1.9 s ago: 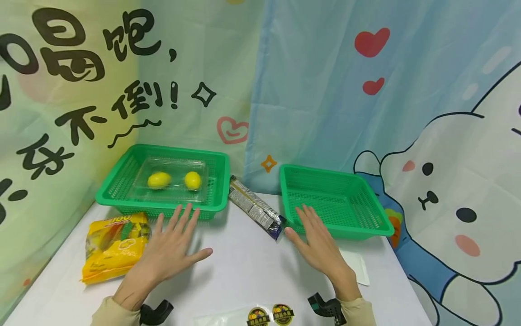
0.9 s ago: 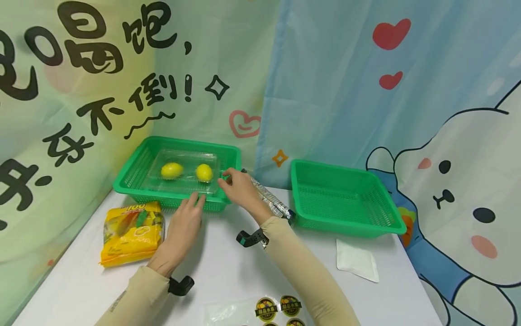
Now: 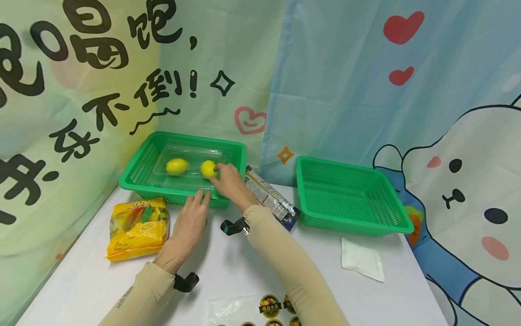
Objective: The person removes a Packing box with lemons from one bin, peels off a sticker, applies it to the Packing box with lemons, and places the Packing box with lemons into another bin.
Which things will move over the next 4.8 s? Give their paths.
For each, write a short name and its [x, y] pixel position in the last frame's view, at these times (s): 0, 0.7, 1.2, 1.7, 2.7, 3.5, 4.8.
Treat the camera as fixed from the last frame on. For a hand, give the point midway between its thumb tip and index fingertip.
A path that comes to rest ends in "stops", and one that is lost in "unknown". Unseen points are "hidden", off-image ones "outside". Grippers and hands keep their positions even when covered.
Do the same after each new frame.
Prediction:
clear plastic box with two lemons: [188, 168] [189, 169] [190, 169] [189, 167] [189, 167] [190, 166] [207, 150]
right hand: [220, 173] [219, 177] [218, 177] [217, 176] [218, 174] [221, 172] [245, 159]

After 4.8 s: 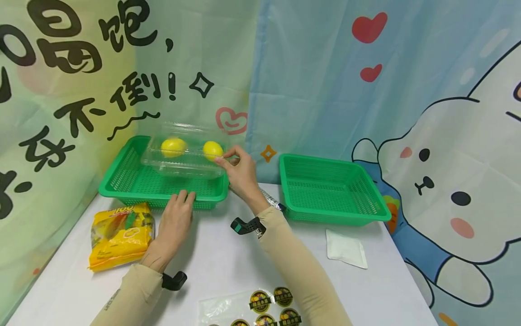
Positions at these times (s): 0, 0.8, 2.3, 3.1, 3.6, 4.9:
clear plastic box with two lemons: [187, 151] [211, 154] [255, 185] [259, 215] [258, 231] [253, 242]
right hand: [227, 159] [254, 165] [300, 203] [305, 233] [304, 249] [294, 259]

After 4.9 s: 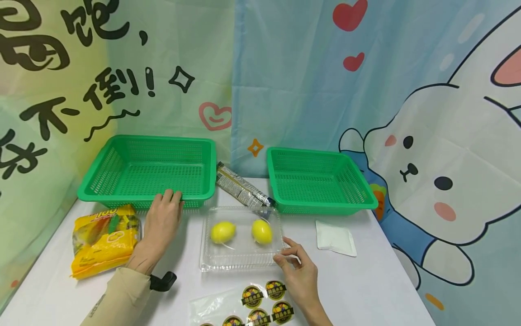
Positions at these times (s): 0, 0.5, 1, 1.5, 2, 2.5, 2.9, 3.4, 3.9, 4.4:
clear sheet of round stickers: [241, 309] [241, 309] [242, 309] [238, 302] [236, 304] [234, 306] [230, 298] [227, 299] [230, 299] [232, 305]
round black and gold sticker: [252, 297] [252, 297] [252, 297] [248, 288] [245, 289] [247, 287] [244, 278] [239, 275] [245, 271] hidden
left hand: [190, 197] [191, 196] [244, 312] [244, 300] [244, 286] [240, 276] [237, 264] [235, 259] [237, 265] [249, 277]
right hand: [283, 253] [283, 253] [268, 290] [260, 286] [254, 283] [254, 279] [247, 275] [242, 282] [256, 276] [270, 265]

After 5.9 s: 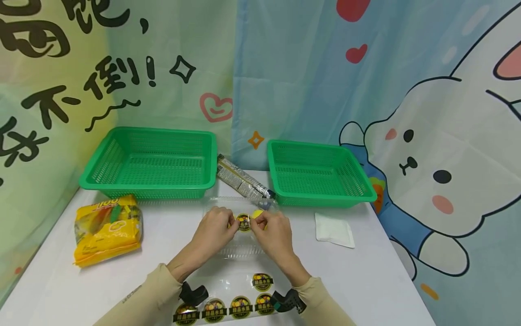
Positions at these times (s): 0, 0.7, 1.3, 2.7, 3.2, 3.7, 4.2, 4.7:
clear plastic box with two lemons: [243, 228] [243, 228] [243, 228] [243, 225] [248, 217] [257, 197] [268, 181] [275, 169]
round black and gold sticker: [243, 223] [243, 224] [243, 223] [243, 222] [248, 214] [256, 192] [268, 175] [275, 163]
left hand: [241, 224] [239, 224] [225, 237] [220, 245] [222, 239] [231, 218] [247, 198] [255, 183]
right hand: [260, 221] [260, 224] [310, 194] stops

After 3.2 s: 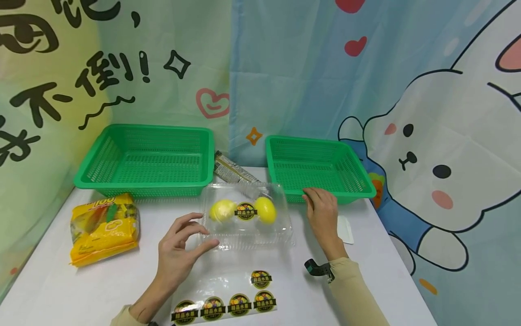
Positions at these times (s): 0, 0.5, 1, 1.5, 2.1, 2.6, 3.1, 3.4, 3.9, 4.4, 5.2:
clear plastic box with two lemons: [246, 216] [254, 195] [265, 179] [273, 167] [283, 162] [289, 160] [299, 155] [305, 158] [312, 161] [316, 164] [315, 169]
round black and gold sticker: [246, 212] [254, 190] [266, 172] [273, 160] [282, 153] [289, 150] [299, 146] [303, 149] [311, 152] [317, 156] [315, 163]
left hand: [220, 237] [229, 217] [244, 196] [253, 181] [265, 171] [272, 166] [284, 162] [290, 163] [298, 166] [308, 167] [309, 170]

